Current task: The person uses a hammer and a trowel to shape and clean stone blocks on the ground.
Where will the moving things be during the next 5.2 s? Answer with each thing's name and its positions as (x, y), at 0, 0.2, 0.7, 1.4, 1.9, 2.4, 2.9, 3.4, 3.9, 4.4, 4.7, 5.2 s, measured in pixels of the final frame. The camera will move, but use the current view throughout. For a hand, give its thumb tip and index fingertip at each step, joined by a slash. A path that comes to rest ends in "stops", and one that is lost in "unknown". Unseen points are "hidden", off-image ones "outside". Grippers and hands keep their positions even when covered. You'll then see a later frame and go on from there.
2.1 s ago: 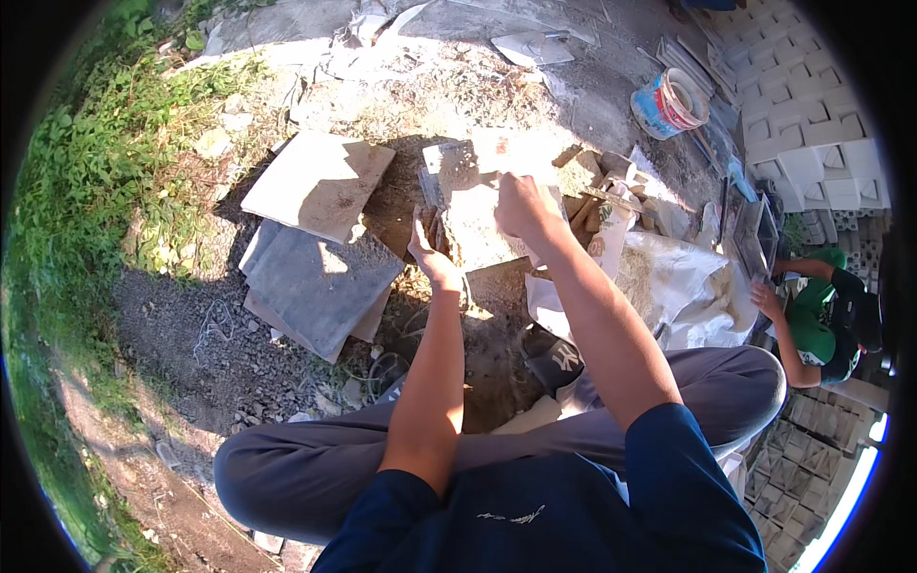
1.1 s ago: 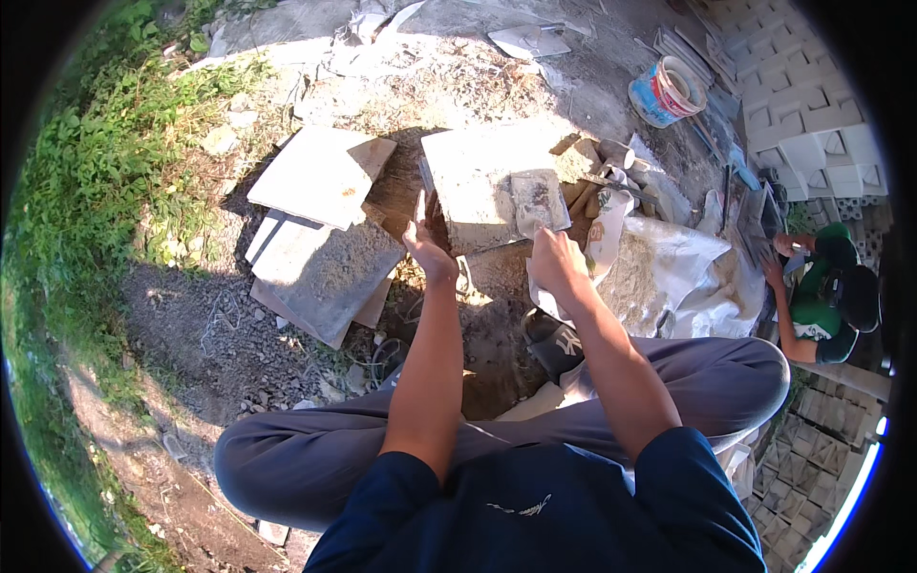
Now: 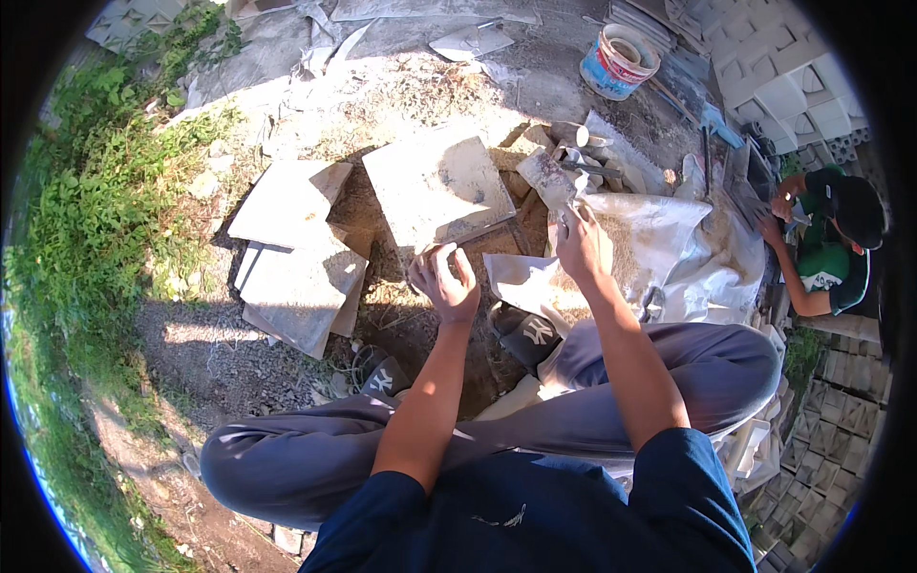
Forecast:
square-bladed trowel with wooden handle: (555, 189) (606, 181) (605, 270) (564, 267) (598, 233) (455, 214) (451, 192) (442, 225) (445, 212) (446, 197) (443, 225) (456, 225)
left hand: (456, 252)/(451, 247) (534, 272)/(512, 239) (510, 262)/(501, 265) (524, 272)/(515, 253) (488, 242)/(479, 223) (381, 245)/(381, 222) (360, 257)/(375, 247) (379, 243)/(392, 215) (368, 242)/(386, 219) (362, 247)/(377, 216) (356, 252)/(372, 221) (363, 245)/(380, 217)
right hand: (558, 226)/(564, 200) (596, 221)/(610, 197) (585, 290)/(587, 291) (550, 276)/(551, 278) (605, 256)/(607, 241) (475, 252)/(473, 226) (468, 235)/(468, 201) (469, 254)/(457, 232) (475, 237)/(475, 235) (478, 228)/(475, 219) (467, 260)/(456, 237) (481, 258)/(477, 247)

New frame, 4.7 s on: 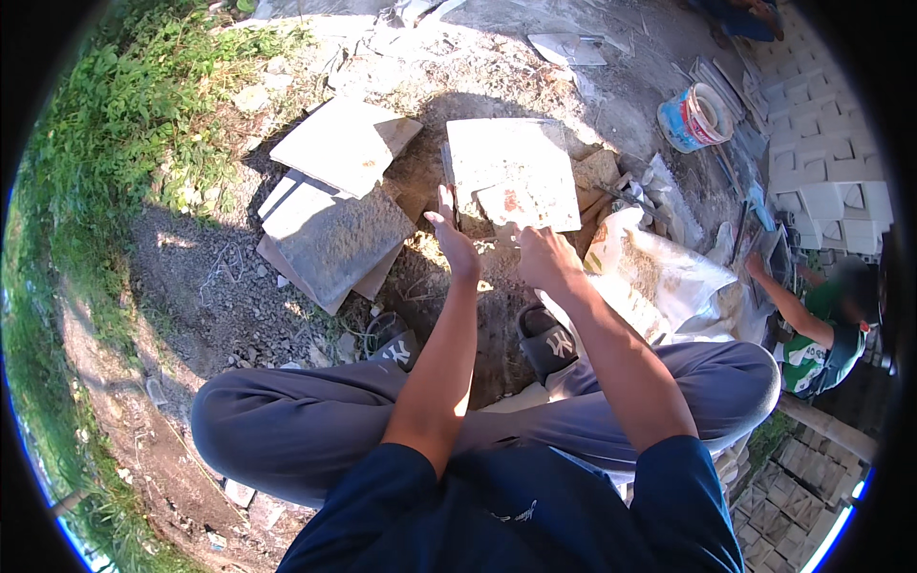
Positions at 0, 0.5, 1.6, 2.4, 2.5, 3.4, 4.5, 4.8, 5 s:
square-bladed trowel with wooden handle: (513, 215) (528, 220) (505, 232) (557, 238) (555, 236) (527, 207) (485, 177) (569, 174) (511, 176)
left hand: (420, 211)/(440, 186) (429, 207)/(448, 184) (422, 201)/(463, 181) (483, 209)/(470, 204) (484, 202)/(470, 201) (439, 188)/(443, 195) (440, 195)/(441, 215) stops
right hand: (526, 257)/(520, 231) (545, 260)/(541, 249) (505, 280)/(505, 253) (569, 264)/(565, 248) (568, 263)/(565, 248) (537, 251)/(544, 218) (508, 190)/(508, 185) (577, 180)/(572, 183) (527, 185)/(524, 183)

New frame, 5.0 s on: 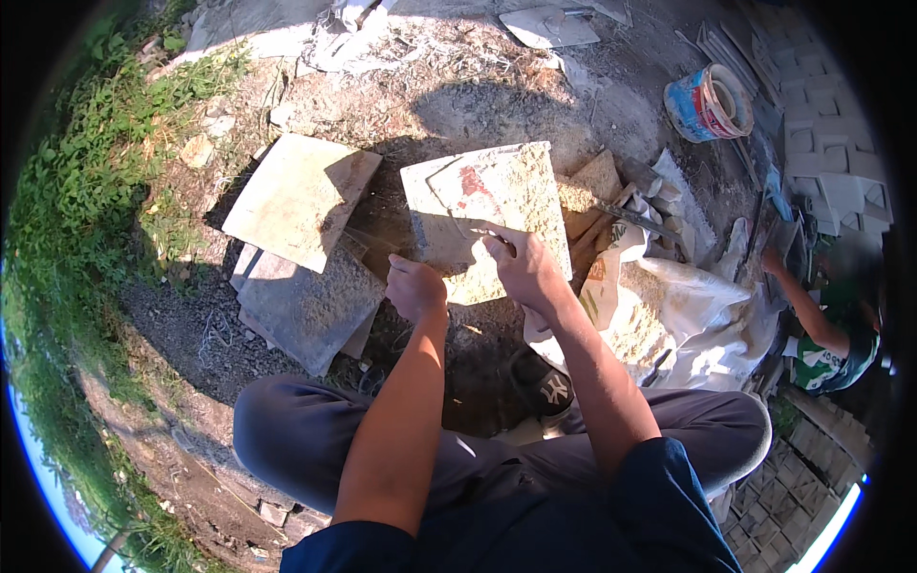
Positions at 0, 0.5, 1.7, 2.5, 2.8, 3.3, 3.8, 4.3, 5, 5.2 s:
square-bladed trowel with wooden handle: (480, 208) (539, 194) (603, 234) (599, 266) stops
rubber mallet with wooden handle: hidden hidden hidden hidden hidden (648, 203) (648, 203) (672, 203) (692, 226) (604, 236)
flat dark metal bar: (625, 215) (625, 215) (625, 215) (615, 205) (614, 212) (626, 211) (641, 200) (648, 209) stops
left hand: (392, 254)/(400, 263) (392, 251)/(400, 261) (393, 247)/(409, 261) (387, 249)/(398, 261) (386, 249)/(398, 262) (388, 245)/(400, 259) (378, 248)/(389, 264) (386, 245)/(397, 261) (392, 237)/(408, 252) (418, 225)/(427, 229)
right hand: (492, 239)/(491, 229) (547, 223)/(545, 226) (592, 254)/(600, 245) (610, 211)/(612, 213) (590, 209)/(604, 223) (593, 208)/(607, 215) (600, 206)/(599, 214) (666, 223)/(674, 219) (675, 232)/(670, 247) (592, 272)/(587, 284)

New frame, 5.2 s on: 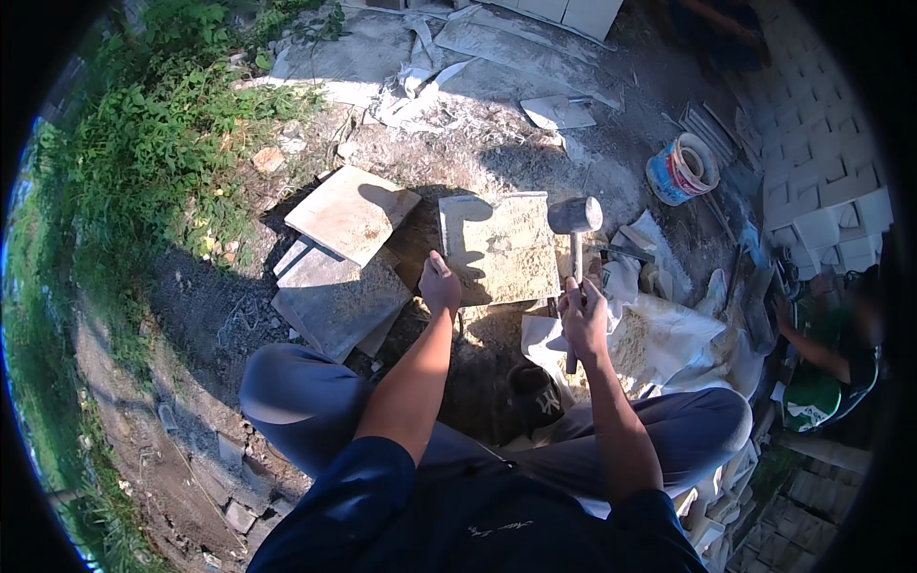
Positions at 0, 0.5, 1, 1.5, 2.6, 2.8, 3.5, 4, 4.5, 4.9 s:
rubber mallet with wooden handle: (576, 251) (464, 219) (478, 203) (459, 191) (462, 227) (487, 204) (474, 233) (499, 224) (491, 199) (495, 219)
right hand: (569, 282)/(566, 295) (478, 255)/(478, 230) (481, 247)/(480, 219) (473, 235)/(473, 202) (478, 257)/(479, 227) (487, 247)/(490, 213) (491, 266)/(492, 235) (499, 265)/(501, 235) (504, 248)/(503, 217) (503, 259)/(504, 231)

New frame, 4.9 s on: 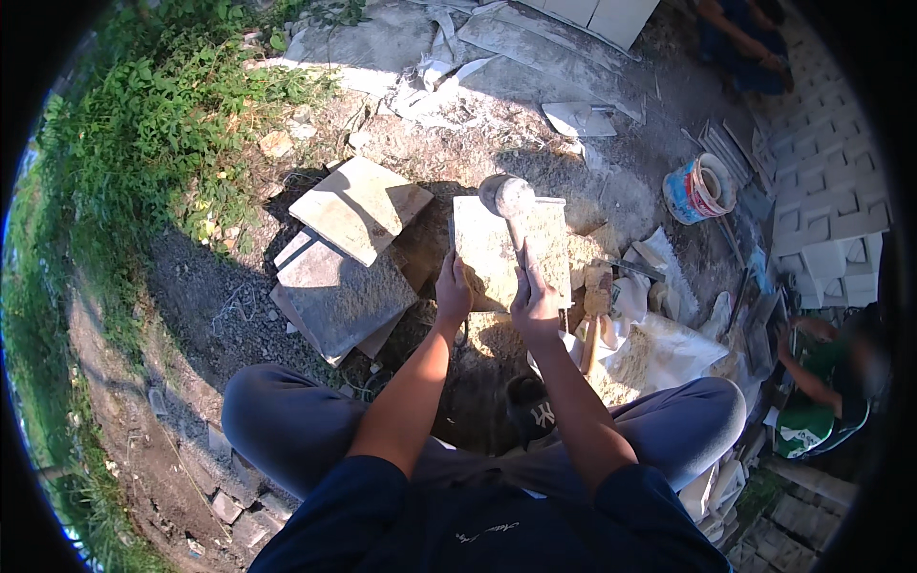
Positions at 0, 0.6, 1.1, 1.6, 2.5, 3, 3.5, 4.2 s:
rubber mallet with wooden handle: (517, 231) (497, 235) (497, 206) (522, 236) (544, 218) (577, 232) (580, 200) (584, 235)
right hand: (521, 271)/(524, 243) (508, 274)/(511, 248) (509, 251)/(516, 221) (534, 269)/(536, 249) (549, 254)/(555, 234) (570, 264)/(585, 241) (576, 248)/(580, 226) (573, 267)/(587, 247)

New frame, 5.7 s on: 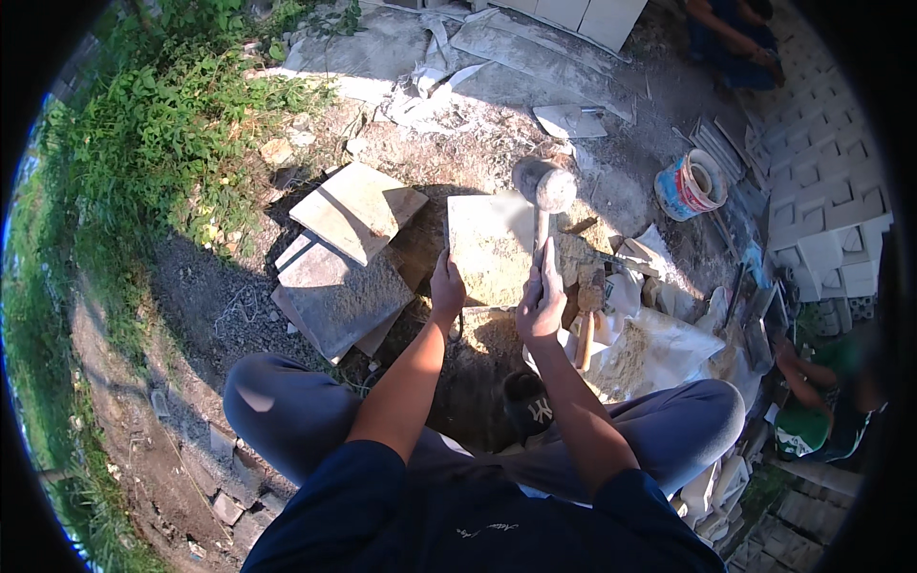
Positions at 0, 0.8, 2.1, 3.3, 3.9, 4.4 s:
rubber mallet with wooden handle: (545, 223) (493, 224) (501, 235) (499, 268) (508, 279) (463, 309)
left hand: (451, 258)/(452, 249) (434, 257)/(445, 253) (434, 257)/(444, 259) (405, 279)/(444, 269) (422, 277)/(459, 267) (374, 276)/(401, 258)
right hand: (533, 278)/(537, 249) (509, 281)/(510, 249) (506, 292)/(513, 261) (510, 330)/(516, 300) (513, 348)/(516, 325) (478, 352)/(479, 331)

